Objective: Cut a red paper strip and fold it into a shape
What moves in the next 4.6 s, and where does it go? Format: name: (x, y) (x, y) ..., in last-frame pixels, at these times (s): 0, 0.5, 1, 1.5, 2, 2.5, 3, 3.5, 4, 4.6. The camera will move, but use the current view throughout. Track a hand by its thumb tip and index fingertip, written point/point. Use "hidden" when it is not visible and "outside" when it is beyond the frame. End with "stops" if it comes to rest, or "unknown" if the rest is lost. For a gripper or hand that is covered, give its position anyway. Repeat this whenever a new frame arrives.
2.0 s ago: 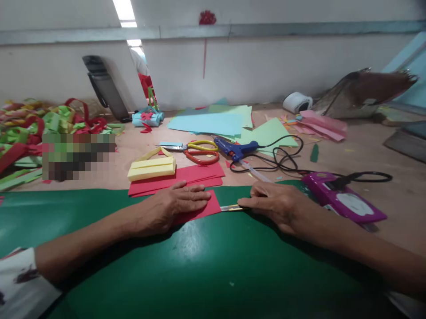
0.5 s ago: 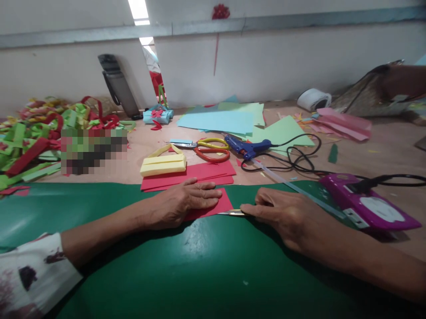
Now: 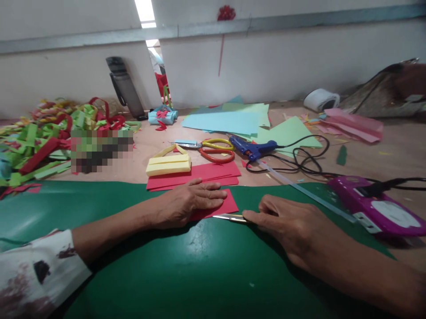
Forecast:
red paper strip: (214, 206) (215, 205) (197, 219) (194, 221) (194, 221) (194, 221) (194, 221) (196, 220) (195, 217) (199, 215)
knife with yellowish handle: (240, 219) (234, 215) (248, 211) (245, 214) (237, 218) (231, 222) (218, 229) (204, 236) (197, 238) (196, 245)
left hand: (203, 209)/(232, 204) (205, 212)/(232, 204) (206, 211)/(235, 196) (191, 211)/(218, 206) (193, 211)/(220, 205) (192, 212)/(217, 205) (192, 212)/(218, 204) (194, 212)/(219, 205) (190, 209)/(211, 197) (176, 225)/(200, 210)
right hand: (272, 225)/(247, 225) (262, 221)/(237, 221) (276, 211)/(251, 215) (270, 215)/(250, 221) (265, 218)/(246, 226) (257, 222)/(233, 227) (244, 230)/(223, 236) (232, 236)/(215, 243) (225, 241)/(205, 244) (232, 247)/(206, 249)

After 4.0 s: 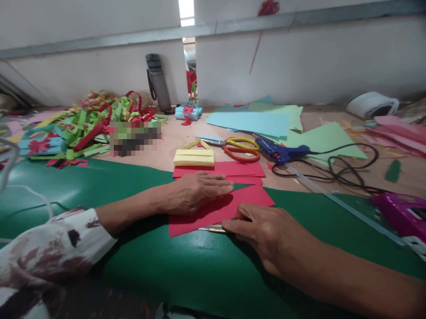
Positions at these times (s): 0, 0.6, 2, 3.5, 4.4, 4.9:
red paper strip: (218, 209) (221, 208) (238, 210) (238, 203) (238, 210) (263, 180)
knife with yellowish handle: (220, 229) (217, 235) (283, 170) stops
left hand: (214, 202)/(235, 194) (199, 214)/(222, 205) (225, 208)/(245, 198) (248, 155)/(250, 153) (242, 155)/(246, 150) (270, 168)/(264, 157)
right hand: (246, 237)/(226, 236) (253, 244)/(227, 241) (259, 223)/(256, 222) (262, 237)/(241, 222) (266, 248)/(247, 240) (273, 175)/(291, 191)

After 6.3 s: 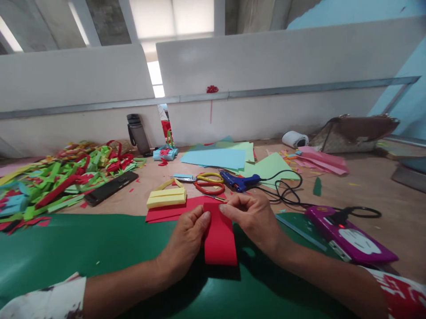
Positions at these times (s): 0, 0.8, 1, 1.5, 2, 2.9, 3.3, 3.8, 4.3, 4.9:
red paper strip: (219, 234) (220, 237) (220, 237) (221, 237) (221, 238) (214, 237) (212, 238) (212, 241) (209, 237) (207, 221)
left hand: (218, 212)/(220, 217) (221, 210)/(215, 224) (220, 209)/(215, 225) (221, 209)/(216, 223) (221, 208)/(215, 224) (217, 209)/(213, 224) (214, 207)/(219, 219) (217, 209)/(217, 226) (212, 205)/(209, 222) (210, 199)/(210, 206)
right hand: (222, 206)/(231, 218) (223, 206)/(231, 218) (223, 206)/(231, 217) (222, 205)/(232, 218) (222, 207)/(233, 220) (215, 212)/(225, 221) (221, 214)/(220, 217) (220, 213)/(213, 210) (212, 218)/(223, 227) (211, 230)/(229, 241)

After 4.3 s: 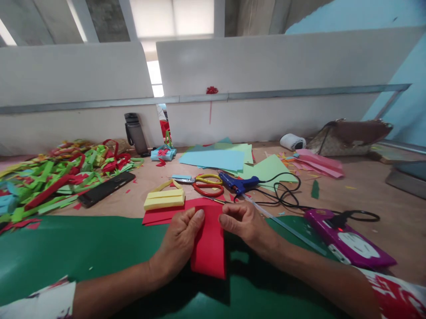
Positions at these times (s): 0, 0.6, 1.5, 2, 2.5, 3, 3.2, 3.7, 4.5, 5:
red paper strip: (209, 241) (206, 225) (205, 227) (215, 226) (208, 244) (205, 233) (204, 230) (212, 228) (218, 228) (212, 224)
left hand: (213, 208)/(209, 225) (210, 202)/(210, 209) (203, 216)/(212, 222) (203, 222)/(216, 219) (218, 215)/(218, 219) (216, 211)/(204, 221) (215, 211)/(204, 220) (220, 219)/(227, 218) (223, 220)/(227, 227) (213, 211)/(218, 218)
right hand: (213, 222)/(224, 230) (210, 233)/(229, 245) (216, 219)/(217, 213) (219, 221)/(222, 226) (220, 231)/(208, 233) (215, 263)/(204, 268) (211, 272)/(204, 273) (214, 219)/(215, 227) (218, 217)/(221, 227) (217, 214)/(218, 213)

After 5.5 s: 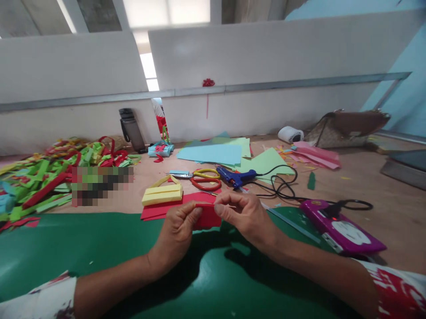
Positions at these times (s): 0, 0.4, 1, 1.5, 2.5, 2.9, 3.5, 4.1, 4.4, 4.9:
left hand: (210, 206)/(215, 216) (211, 210)/(213, 225) (223, 219)/(217, 229) (212, 206)/(212, 220) (216, 217)/(211, 224) (216, 212)/(209, 220) (209, 214)/(208, 203) (207, 207)/(198, 203) (207, 208)/(201, 197) (212, 212)/(213, 216)
right hand: (214, 206)/(216, 213) (216, 206)/(221, 218) (222, 201)/(226, 213) (214, 206)/(222, 220) (211, 211)/(216, 220) (213, 207)/(218, 219) (220, 206)/(212, 207) (222, 215)/(211, 219) (222, 213)/(213, 220) (214, 210)/(220, 219)

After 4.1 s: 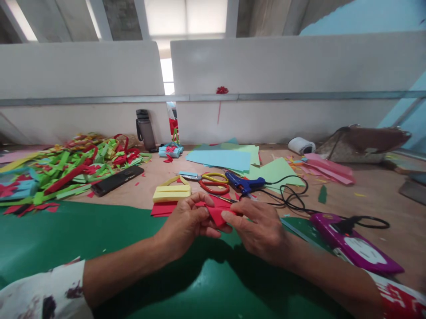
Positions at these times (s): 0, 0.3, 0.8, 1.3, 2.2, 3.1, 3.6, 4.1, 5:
red paper strip: (218, 215) (216, 213) (218, 215) (216, 218) (222, 212) (201, 200) (199, 202) (196, 198) (191, 192)
knife with yellowish handle: hidden hidden hidden hidden hidden (233, 203) (233, 205) (234, 204) (219, 214)
left hand: (220, 209)/(210, 205) (220, 210)/(213, 199) (223, 214)/(224, 218) (220, 216)/(216, 220) (222, 209)/(218, 216) (201, 196)/(198, 201) (198, 196)/(197, 201) unknown
right hand: (234, 218)/(223, 220) (234, 216)/(224, 222) (225, 213)/(231, 222) (227, 221)/(238, 234) (229, 209)/(241, 226) (239, 201)/(233, 198) (238, 212)/(233, 203) (238, 207)/(241, 224) (229, 224)/(220, 228)

